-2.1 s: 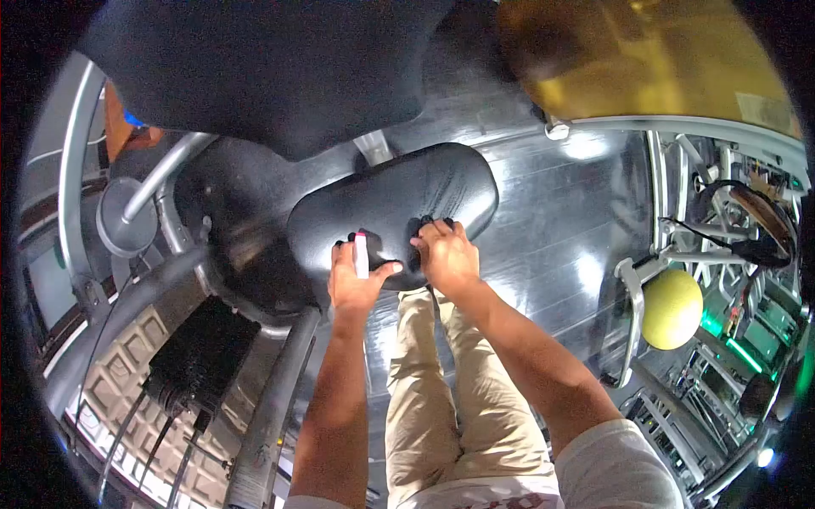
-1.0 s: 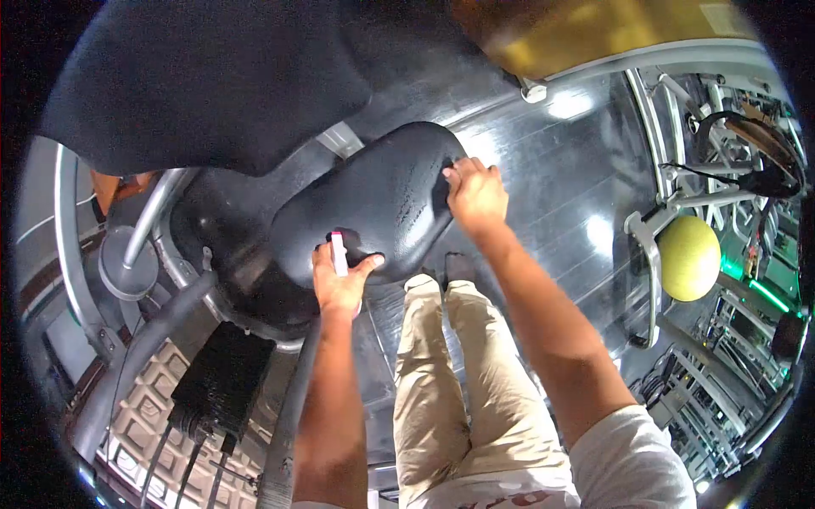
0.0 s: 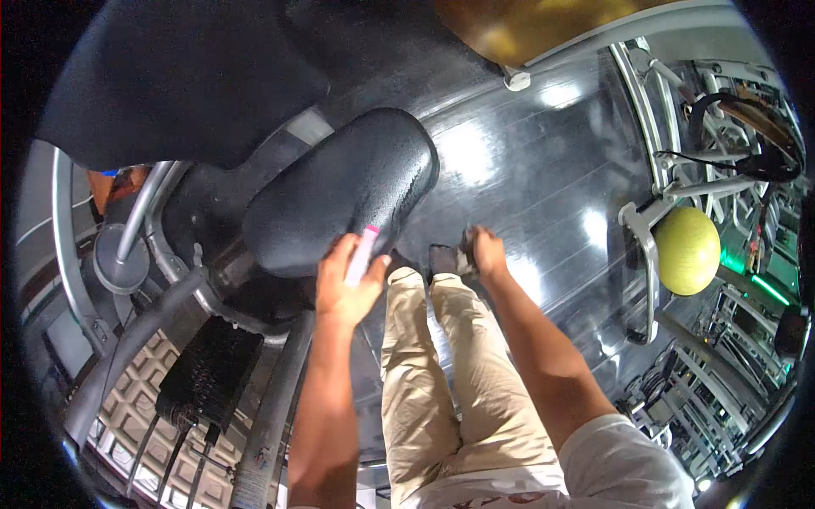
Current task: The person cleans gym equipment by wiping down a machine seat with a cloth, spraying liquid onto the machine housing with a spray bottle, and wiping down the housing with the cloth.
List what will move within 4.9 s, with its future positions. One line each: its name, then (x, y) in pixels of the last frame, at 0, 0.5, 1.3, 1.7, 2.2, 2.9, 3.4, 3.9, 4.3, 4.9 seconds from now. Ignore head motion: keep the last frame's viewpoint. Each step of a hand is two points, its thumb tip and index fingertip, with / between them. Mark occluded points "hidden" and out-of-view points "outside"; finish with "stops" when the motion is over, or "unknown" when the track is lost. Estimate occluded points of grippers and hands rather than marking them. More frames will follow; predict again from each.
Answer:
clear spray bottle with pink nozzle: (360, 261) (290, 265) (290, 262) (289, 265) (290, 265) (289, 263) (290, 263) (290, 263) (288, 261) (291, 255)
beige cleaning cloth: (469, 248) (404, 241) (395, 222) (408, 207) (402, 224) (403, 171) (388, 157) (351, 141) (339, 208) (343, 150)
left hand: (382, 256)/(363, 250) (314, 260)/(294, 253) (316, 263)/(295, 254) (317, 262)/(295, 252) (315, 264)/(294, 256) (315, 264)/(293, 256) (314, 261)/(293, 254) (313, 261)/(292, 254) (313, 262)/(290, 255) (312, 261)/(293, 245)
right hand: (473, 226)/(469, 234) (409, 230)/(408, 229) (400, 226)/(401, 217) (409, 214)/(413, 207) (401, 222)/(405, 215) (408, 169)/(410, 160) (389, 160)/(394, 152) (348, 142)/(352, 135) (333, 182)/(331, 176) (326, 128)/(330, 123)

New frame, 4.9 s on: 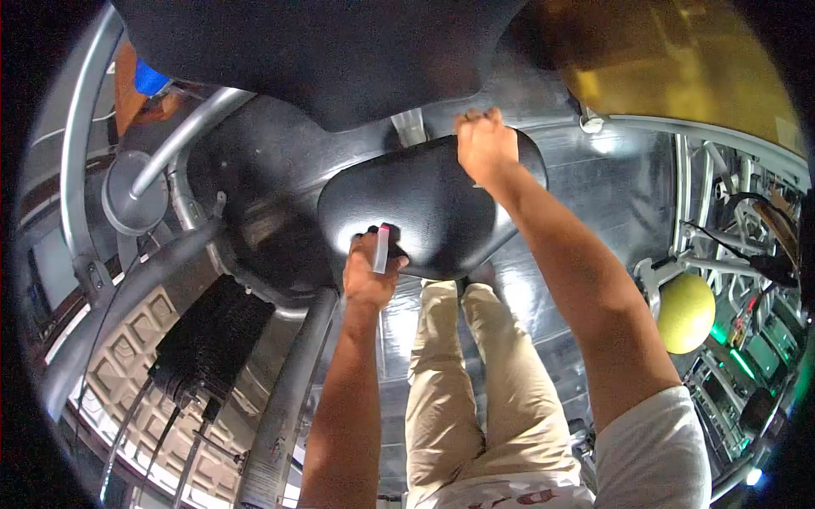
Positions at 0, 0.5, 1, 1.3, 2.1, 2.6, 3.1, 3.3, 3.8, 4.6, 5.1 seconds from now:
clear spray bottle with pink nozzle: (381, 251) (379, 254) (375, 256) (382, 332) (405, 350) (423, 365) (446, 384) (443, 391) (443, 404) (427, 418) (400, 404)
beige cleaning cloth: (472, 159) (447, 173) (443, 171) (451, 248) (455, 253) (458, 256) (450, 251) (431, 244) (423, 235) (450, 265) (430, 265)
left hand: (404, 263)/(386, 241) (402, 263)/(383, 244) (399, 256)/(378, 249) (393, 305)/(387, 313) (421, 327)/(414, 339) (442, 340)/(434, 350) (463, 364)/(454, 372) (463, 372)/(454, 381) (466, 387)/(453, 391) (446, 404)/(436, 406) (412, 385)/(407, 393)
right hand: (463, 130)/(463, 125) (438, 156)/(434, 147) (440, 153)/(434, 148) (438, 236)/(430, 231) (429, 264)/(419, 257) (458, 248)/(450, 245) (460, 257)/(447, 257) (436, 250)/(426, 247) (426, 258)/(414, 257) (451, 286)/(439, 283) (439, 287)/(430, 284)

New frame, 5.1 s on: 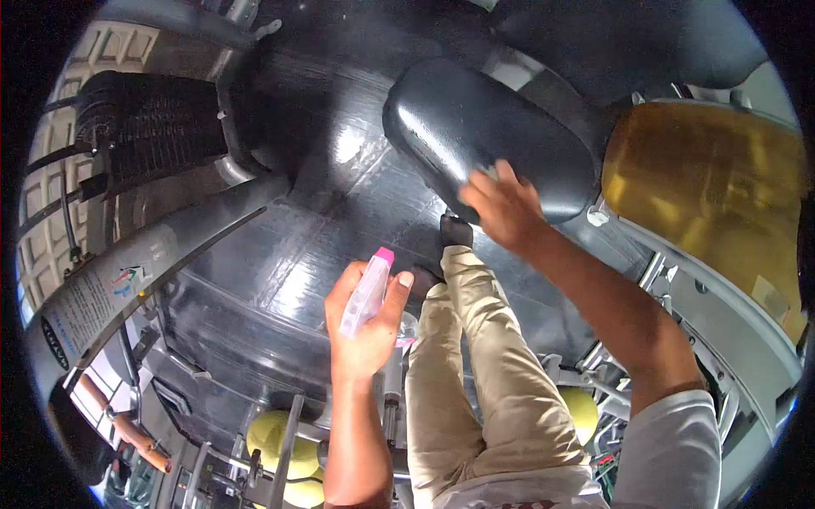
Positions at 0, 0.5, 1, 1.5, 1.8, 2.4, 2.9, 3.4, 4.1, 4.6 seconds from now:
clear spray bottle with pink nozzle: (368, 298) (379, 278) (386, 236) (402, 240) (401, 268) (417, 239) (391, 226) (368, 164) (334, 154) (341, 160)
beige cleaning cloth: (486, 178) (462, 141) (459, 124) (466, 181) (398, 79) (456, 135) (429, 114) (424, 122) (429, 62) (420, 88)
left hand: (408, 277)/(390, 287) (410, 261)/(395, 266) (420, 214)/(406, 224) (433, 218)/(419, 231) (432, 245)/(419, 258) (452, 214)/(436, 227) (435, 202)/(414, 208) (417, 151)/(394, 156) (375, 147)/(355, 148) (380, 155)/(361, 151)
right hand: (477, 205)/(469, 197) (451, 172)/(449, 164) (448, 151)/(446, 146) (456, 216)/(456, 210) (390, 99)/(388, 98) (451, 158)/(439, 151) (424, 144)/(417, 142) (406, 141)/(405, 132) (410, 75)/(406, 73) (417, 88)/(414, 85)

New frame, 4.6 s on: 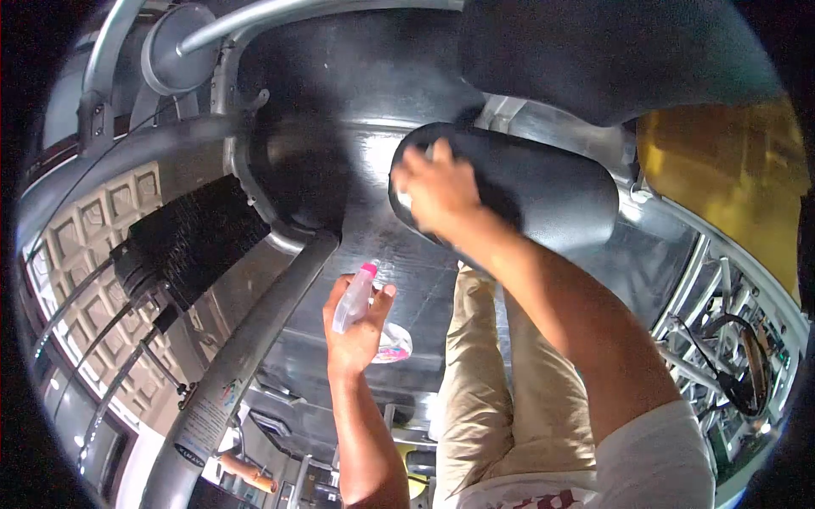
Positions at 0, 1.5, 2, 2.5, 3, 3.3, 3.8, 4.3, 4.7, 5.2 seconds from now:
clear spray bottle with pink nozzle: (359, 304) (380, 292) (400, 295) (398, 307) (401, 323) (401, 349) (434, 381) (438, 400) (442, 400) (447, 403)
beige cleaning cloth: (410, 185) (474, 163) (490, 157) (503, 165) (518, 171) (527, 278) (519, 290) (512, 276) (492, 253) (498, 261)
left hand: (388, 290)/(373, 287) (416, 277)/(395, 287) (436, 283)/(414, 290) (432, 297)/(412, 301) (436, 312)/(415, 315) (429, 333)/(413, 335) (451, 364)/(442, 370) (452, 387)/(444, 388) (457, 388)/(448, 386) (460, 390)/(451, 390)
right hand: (407, 188)/(404, 181) (476, 140)/(474, 136) (497, 139)/(493, 127) (507, 141)/(503, 131) (523, 149)/(525, 140) (526, 263)/(527, 256) (512, 277)/(514, 253) (488, 302)/(490, 291) (463, 285)/(465, 273) (484, 290)/(481, 277)

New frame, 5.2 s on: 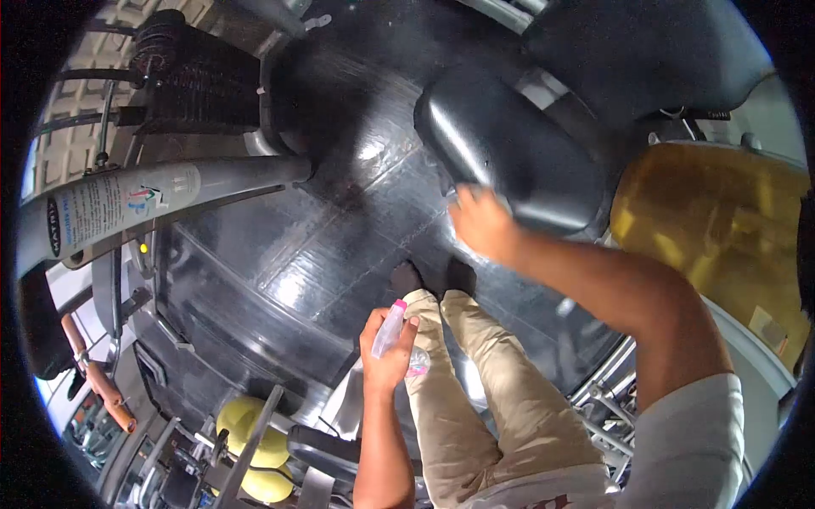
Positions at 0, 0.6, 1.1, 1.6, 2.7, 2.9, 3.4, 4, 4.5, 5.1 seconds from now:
clear spray bottle with pink nozzle: (391, 333) (397, 313) (399, 304) (423, 302) (487, 335) (510, 383) outside hidden hidden hidden
beige cleaning cloth: (490, 201) (485, 199) (476, 220) (510, 202) (474, 282) (528, 322) (708, 464) hidden hidden hidden
left hand: (414, 318)/(401, 318) (421, 299)/(407, 300) (425, 293)/(412, 291) (452, 292)/(437, 292) (514, 327)/(500, 321) (540, 374)/(525, 366) outside outside unknown
right hand: (466, 227)/(466, 215) (468, 239)/(474, 228) (485, 255)/(487, 247) (516, 222)/(505, 213) (476, 287)/(473, 278) (470, 345)/(465, 330) (713, 467)/(724, 433) unknown

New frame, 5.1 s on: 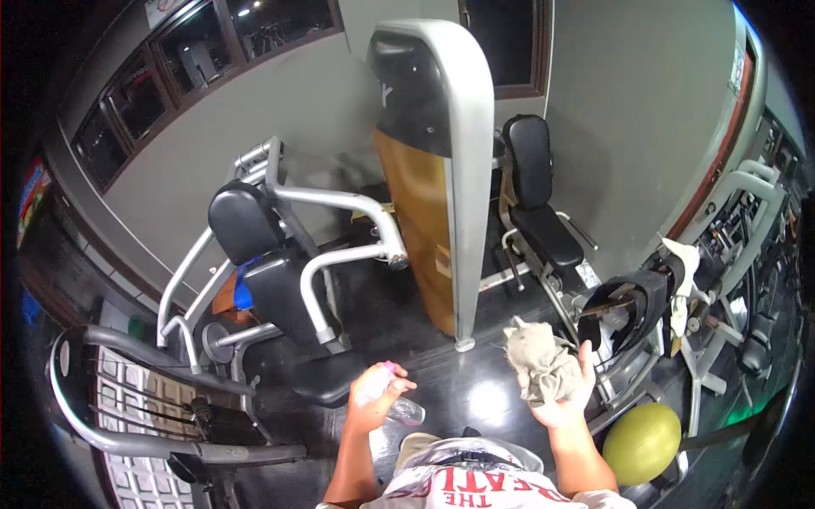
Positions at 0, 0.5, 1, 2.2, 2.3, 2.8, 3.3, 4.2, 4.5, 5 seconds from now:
clear spray bottle with pink nozzle: (382, 394) (366, 311) (339, 195) (367, 120) (365, 123) (345, 166) (350, 161) (338, 177) (336, 178) (331, 178)
beige cleaning cloth: (541, 361) (556, 291) (539, 140) (468, 48) (467, 47) (443, 100) (405, 102) (406, 82) (405, 69) (396, 102)
left hand: (401, 380)/(399, 379) (391, 306)/(383, 301) (359, 190)/(353, 188) (393, 115)/(382, 102) (391, 119)/(382, 103) (359, 156)/(358, 161) (363, 154)/(363, 157) (352, 170)/(353, 171) (349, 170)/(352, 171) (346, 169)/(345, 169)
right hand: (591, 340)/(542, 333) (597, 279)/(560, 266) (545, 139)/(557, 128) (466, 53)/(455, 32) (465, 56)/(455, 32) (422, 126)/(416, 112) (409, 97)/(411, 86) (408, 83)/(411, 72) (407, 72)/(408, 61) (401, 103)/(402, 93)

